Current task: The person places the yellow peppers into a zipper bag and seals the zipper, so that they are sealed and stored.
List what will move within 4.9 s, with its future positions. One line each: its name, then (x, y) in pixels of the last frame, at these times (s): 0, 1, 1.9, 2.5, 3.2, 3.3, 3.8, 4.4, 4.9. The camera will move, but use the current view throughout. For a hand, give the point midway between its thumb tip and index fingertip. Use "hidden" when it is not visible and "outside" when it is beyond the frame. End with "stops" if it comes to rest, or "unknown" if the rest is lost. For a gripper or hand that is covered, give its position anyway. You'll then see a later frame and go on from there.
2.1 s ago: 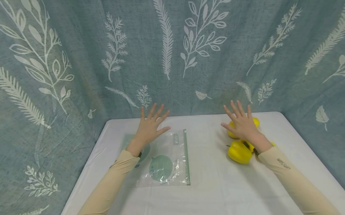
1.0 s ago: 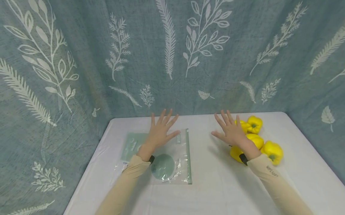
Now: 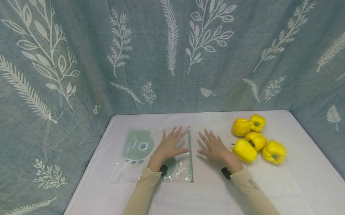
left hand: (181, 139) (184, 147) (184, 147) (184, 145) (183, 143) (183, 143) (182, 142) (180, 139) (178, 137)

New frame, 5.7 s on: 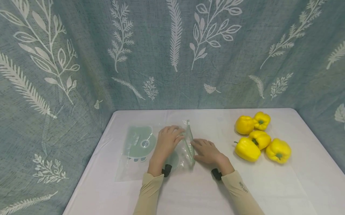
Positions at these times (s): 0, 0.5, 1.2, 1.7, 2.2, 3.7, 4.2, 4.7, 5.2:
right hand: (185, 147) (184, 148) (185, 148) (187, 145) (192, 140) (227, 140) (238, 145) (239, 148) (236, 146)

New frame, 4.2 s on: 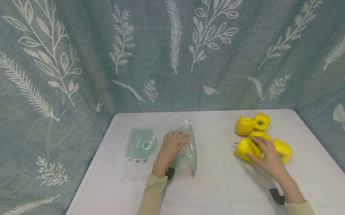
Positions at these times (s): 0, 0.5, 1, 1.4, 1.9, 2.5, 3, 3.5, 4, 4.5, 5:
yellow bell pepper: (248, 150) (247, 150) (245, 149) (238, 147) (228, 141) (214, 139) (206, 139) (202, 140) (199, 142) (197, 142) (195, 141)
right hand: (238, 145) (239, 148) (237, 146) (229, 144) (220, 139) (206, 138) (199, 138) (195, 139) (191, 140) (189, 141) (188, 140)

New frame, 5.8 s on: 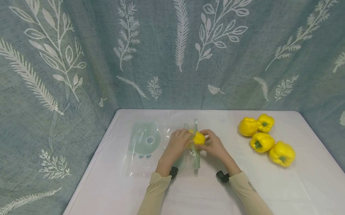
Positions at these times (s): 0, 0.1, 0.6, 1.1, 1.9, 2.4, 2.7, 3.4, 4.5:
yellow bell pepper: (196, 139) (196, 138) (194, 137) (189, 134) (184, 130) stops
right hand: (191, 138) (192, 138) (191, 138) (189, 137) (188, 136) (191, 137) (195, 138) (208, 138) (234, 137)

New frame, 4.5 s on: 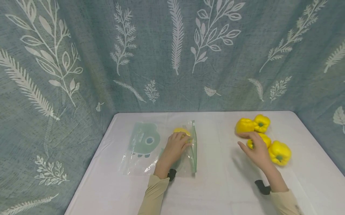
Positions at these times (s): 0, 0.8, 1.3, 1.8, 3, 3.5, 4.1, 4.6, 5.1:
yellow bell pepper: (279, 153) (279, 153) (279, 153) (278, 153) (282, 154) (284, 150) (275, 145) (267, 141) (254, 141)
right hand: (231, 138) (251, 141) (261, 145) (263, 149) (271, 152) (272, 150) (263, 145) (254, 144) (243, 143)

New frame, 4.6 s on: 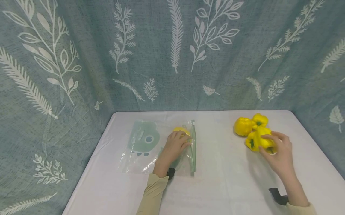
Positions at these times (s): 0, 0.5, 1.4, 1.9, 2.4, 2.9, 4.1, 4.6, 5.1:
yellow bell pepper: (265, 139) (252, 138) (232, 141) (220, 145) (212, 146) (204, 148) (201, 149) (197, 150) (194, 151)
right hand: (252, 142) (241, 142) (222, 144) (211, 147) (204, 148) (196, 150) (194, 150) stops

